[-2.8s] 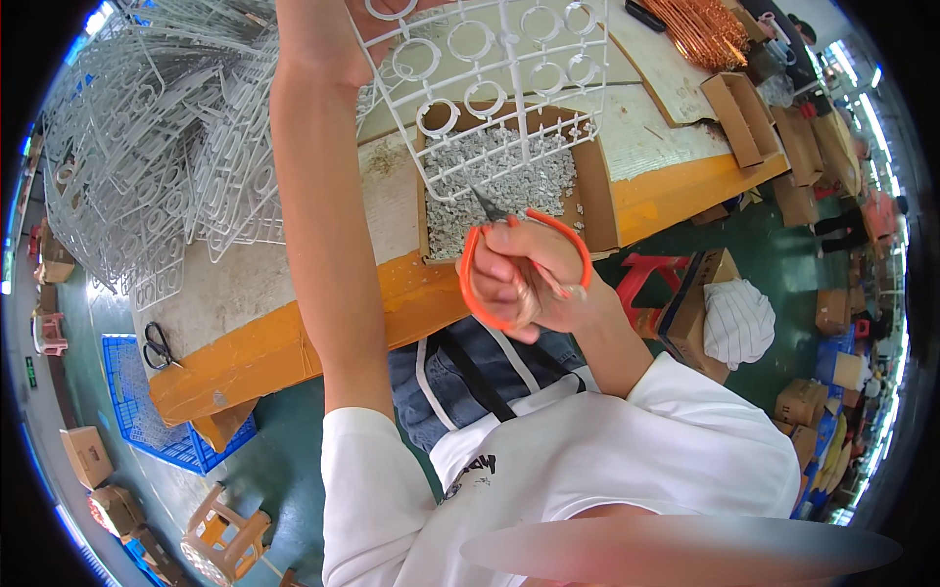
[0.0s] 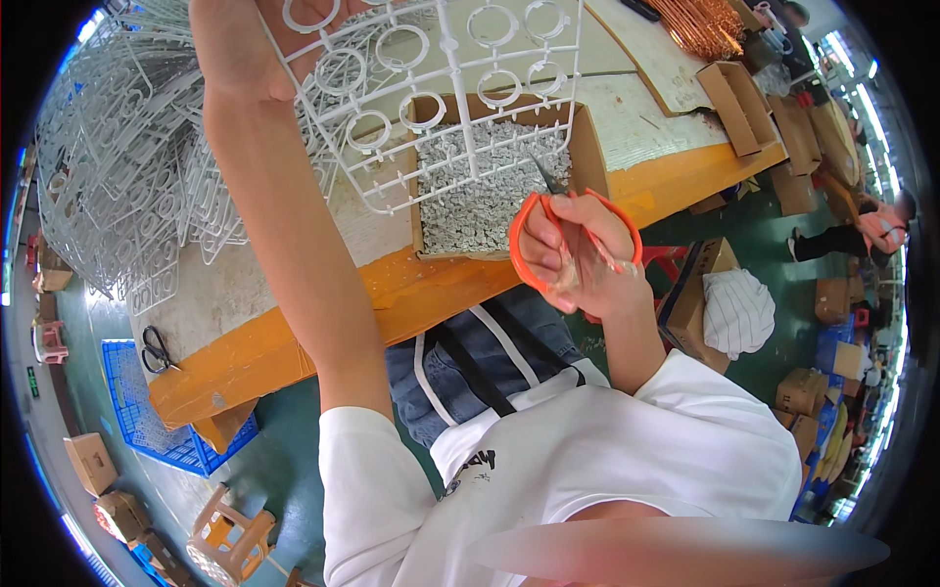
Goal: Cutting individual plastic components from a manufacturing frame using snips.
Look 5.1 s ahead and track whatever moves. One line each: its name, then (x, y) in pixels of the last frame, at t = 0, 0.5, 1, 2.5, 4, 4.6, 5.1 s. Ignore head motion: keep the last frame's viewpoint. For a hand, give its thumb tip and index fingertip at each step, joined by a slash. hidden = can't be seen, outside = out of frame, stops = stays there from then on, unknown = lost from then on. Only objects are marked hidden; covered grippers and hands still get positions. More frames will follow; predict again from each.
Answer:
orange-handled snips: (570, 226) (587, 239) (607, 229) (631, 159) (631, 167) stops
white plastic frame with rings: hidden hidden (429, 47) (528, 27) stops
right hand: (562, 192)/(563, 246) (576, 202)/(585, 255) (596, 200)/(612, 242) (632, 146)/(619, 172) stops

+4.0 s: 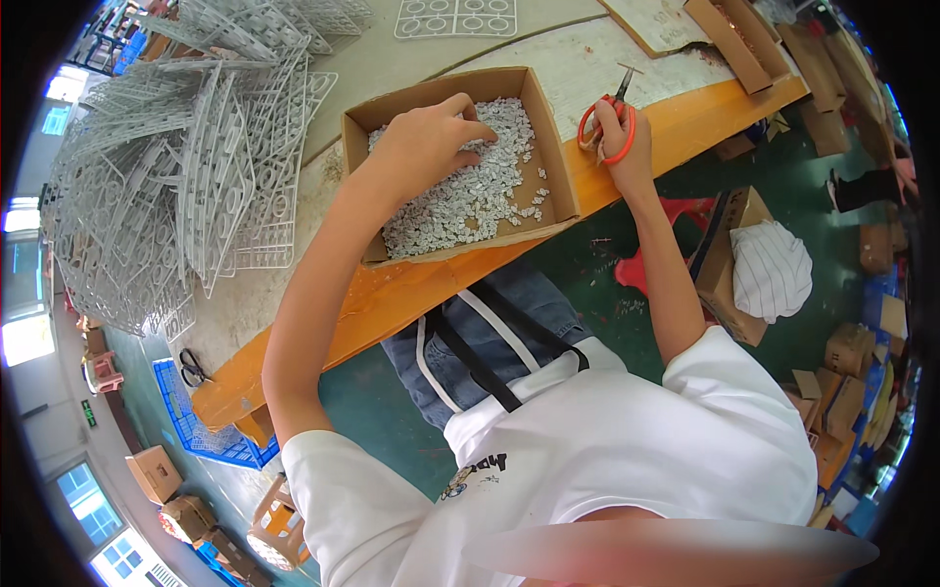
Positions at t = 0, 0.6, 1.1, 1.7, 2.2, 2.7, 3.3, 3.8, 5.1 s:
orange-handled snips: (609, 122) (611, 118) (607, 123) (611, 120) (606, 124) (622, 103) (579, 118) (581, 124) (493, 201)
white plastic frame with rings: hidden hidden hidden hidden hidden (244, 256) (356, 110) (388, 42) (261, 115)
left hand: (473, 159)/(488, 141) (475, 144)/(476, 136) (461, 147)/(451, 140) (86, 229)/(51, 252) unknown
right hand: (602, 102)/(596, 129) (602, 98)/(597, 126) (599, 104)/(598, 131) (603, 99)/(600, 125) (598, 104)/(596, 127) (615, 69)/(558, 54) (567, 75)/(522, 71) (591, 70)/(560, 47) (480, 161)/(468, 223)

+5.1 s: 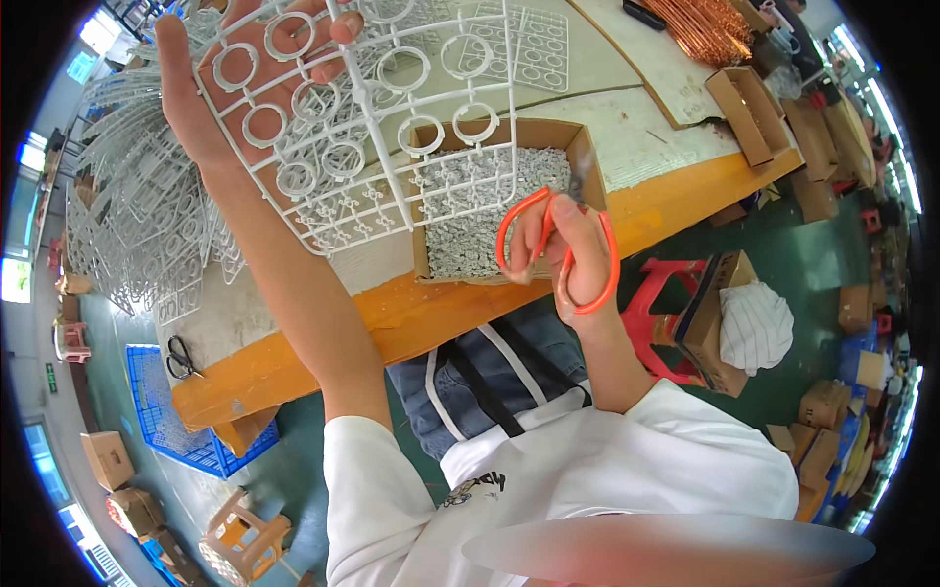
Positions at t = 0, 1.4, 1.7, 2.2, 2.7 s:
orange-handled snips: (562, 235) (513, 259) (506, 261) (504, 251) (497, 258)
white plastic frame with rings: (364, 106) (363, 111) (360, 107) (372, 114) (384, 115)
left hand: (174, 44)/outside (154, 26)/outside (154, 18)/outside stops
right hand: (560, 199)/(534, 251) (490, 229)/(500, 285) (480, 235)/(491, 287) (495, 204)/(504, 270) (466, 239)/(485, 294)

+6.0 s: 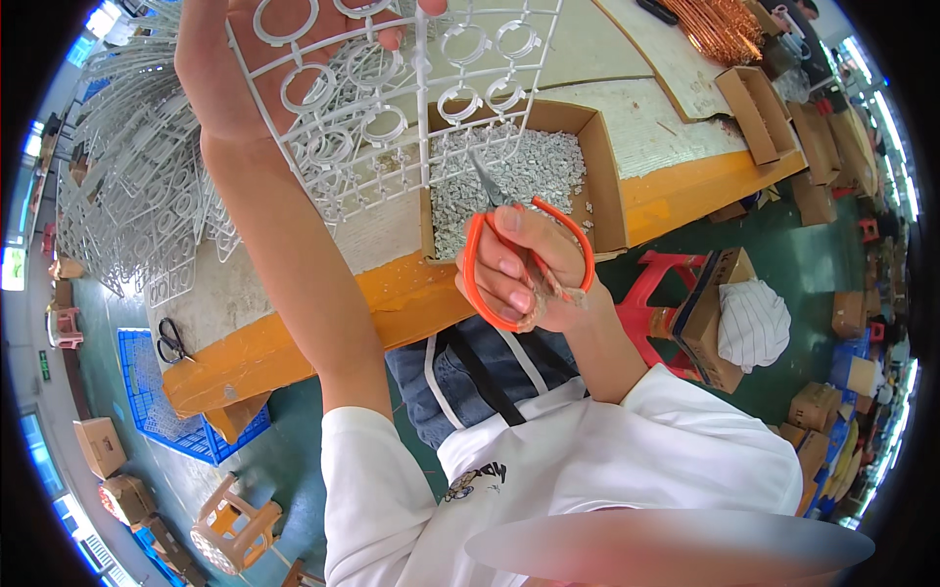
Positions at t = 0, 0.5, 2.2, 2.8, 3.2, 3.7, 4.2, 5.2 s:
orange-handled snips: (519, 247) (518, 233) (503, 240) (519, 243) (536, 235) (534, 241) (504, 267) (515, 239)
white plastic frame with rings: hidden hidden (420, 82) hidden hidden hidden (415, 60) (510, 59)
right hand: (505, 207)/(525, 272) (502, 181)/(523, 252) (471, 218)/(499, 252) (484, 212)/(517, 267) (514, 194)/(549, 258) (510, 200)/(545, 261) (478, 235)/(491, 299) (490, 196)/(516, 259)

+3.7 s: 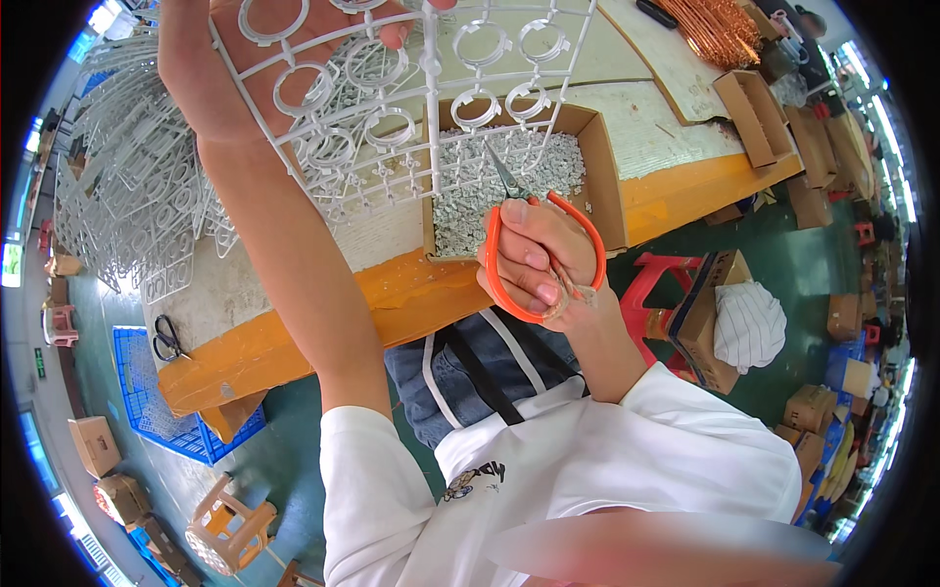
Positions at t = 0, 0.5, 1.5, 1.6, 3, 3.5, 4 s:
orange-handled snips: (538, 239) (507, 264) (518, 237) (520, 237) (494, 241) (508, 246) (494, 273)
white plastic frame with rings: hidden (423, 55) (521, 56) (520, 56) (500, 47) (509, 50) (492, 44)
right hand: (513, 197)/(548, 259) (482, 232)/(494, 297) (494, 193)/(519, 256) (496, 194)/(521, 257) (464, 204)/(488, 263) (477, 209)/(515, 267) (461, 240)/(487, 301)

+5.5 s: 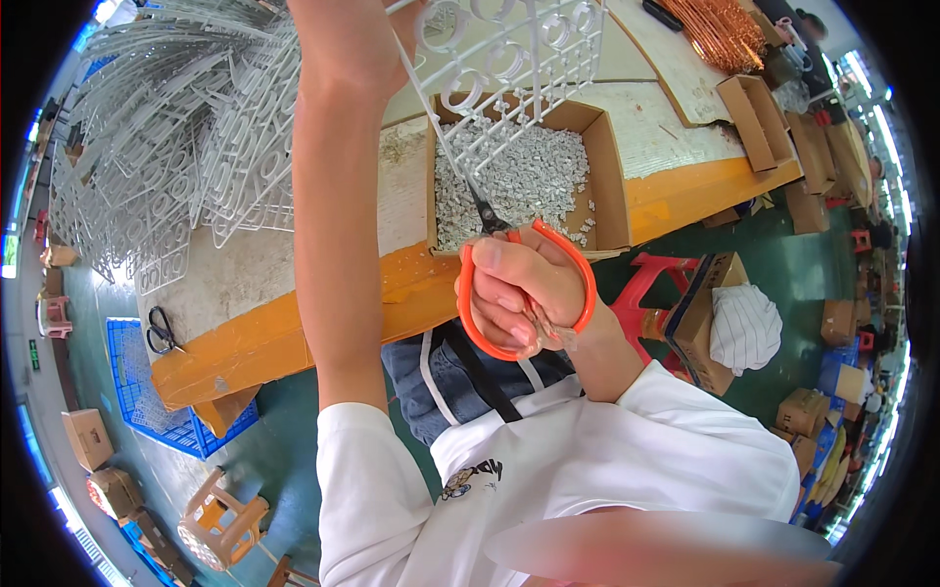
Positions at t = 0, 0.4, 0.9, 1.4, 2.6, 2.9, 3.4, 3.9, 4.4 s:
orange-handled snips: (517, 273) (517, 253) (518, 242) (521, 244) (521, 249) (519, 250) (518, 247) (536, 250) (535, 244)
white plastic frame with rings: (521, 41) (562, 50) (585, 55) (552, 56) (567, 68) (566, 69) (569, 68) (546, 62) (554, 67)
right hand: (485, 234)/(518, 304) (499, 204)/(516, 276) (493, 216)/(515, 263) (505, 205)/(507, 263) (499, 222)/(508, 271) (494, 227)/(509, 274) (495, 223)/(511, 272) (515, 221)/(524, 273) (512, 215)/(528, 265)

